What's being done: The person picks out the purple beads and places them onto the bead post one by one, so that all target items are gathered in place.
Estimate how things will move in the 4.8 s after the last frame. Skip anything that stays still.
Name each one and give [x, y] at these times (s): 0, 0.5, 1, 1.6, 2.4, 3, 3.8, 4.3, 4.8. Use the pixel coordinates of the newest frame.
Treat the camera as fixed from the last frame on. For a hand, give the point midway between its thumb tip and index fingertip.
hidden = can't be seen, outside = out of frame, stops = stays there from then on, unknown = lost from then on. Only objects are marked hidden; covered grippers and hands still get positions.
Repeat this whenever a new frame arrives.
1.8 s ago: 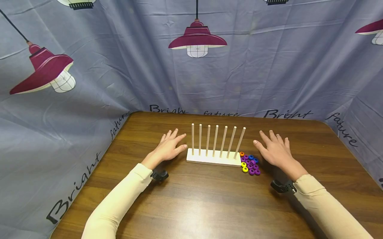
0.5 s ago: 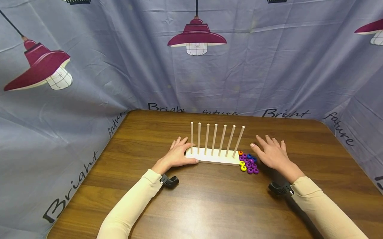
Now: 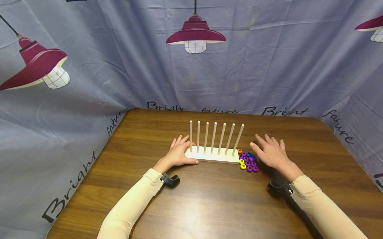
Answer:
right hand: [258, 139] [256, 140] [257, 141] [259, 144] [262, 153] [262, 161] [259, 167] stops

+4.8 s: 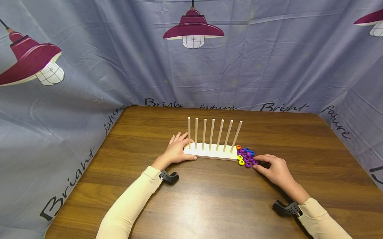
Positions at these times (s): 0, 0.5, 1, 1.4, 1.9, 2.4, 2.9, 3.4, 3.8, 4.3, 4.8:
purple bead: [255, 163] [255, 162] [256, 162] [256, 162] [256, 162] [256, 162] [256, 161] [257, 159] [255, 154] [254, 144] [252, 136]
right hand: [258, 164] [258, 164] [259, 163] [259, 163] [259, 163] [259, 163] [260, 162] [260, 160] [259, 155] [257, 146] [256, 138]

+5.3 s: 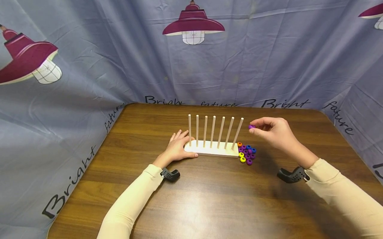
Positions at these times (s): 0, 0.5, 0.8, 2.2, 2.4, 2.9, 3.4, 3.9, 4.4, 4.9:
purple bead: [251, 127] [251, 120] [251, 117] [244, 114] [243, 115] [244, 117] [242, 118] stops
right hand: [255, 129] [254, 122] [254, 119] [247, 116] [246, 117] [246, 118] [246, 119] stops

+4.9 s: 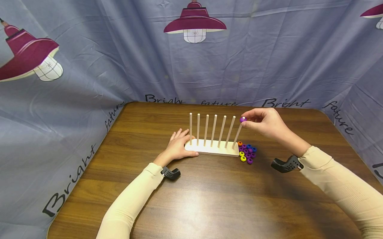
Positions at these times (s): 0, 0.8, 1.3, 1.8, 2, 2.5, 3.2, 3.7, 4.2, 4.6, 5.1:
purple bead: [243, 119] [233, 147] stops
right hand: [246, 121] [247, 123] [248, 126] [251, 132] [253, 136] [256, 148] [258, 153] stops

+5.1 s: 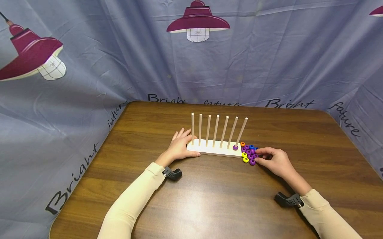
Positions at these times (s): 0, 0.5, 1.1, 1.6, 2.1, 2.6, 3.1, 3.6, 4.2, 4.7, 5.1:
purple bead: [254, 157] [255, 157] [256, 158] [256, 157] [256, 157] [256, 156] [256, 156] [256, 155] [257, 152] [258, 145] [258, 140]
right hand: [260, 157] [260, 157] [260, 159] [260, 159] [261, 158] [260, 157] [260, 157] [261, 157] [261, 154] [261, 147] [261, 143]

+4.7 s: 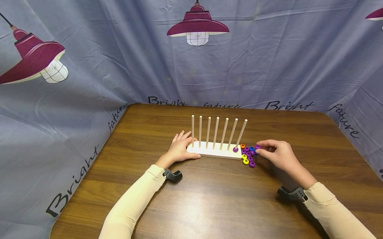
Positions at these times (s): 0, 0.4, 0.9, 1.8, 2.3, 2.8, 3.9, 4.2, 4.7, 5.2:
purple bead: [258, 147] [257, 142] [257, 133] [253, 119] [251, 117] [249, 116] [247, 119] stops
right hand: [261, 149] [261, 145] [260, 136] [257, 121] [255, 118] [252, 118] [250, 120] stops

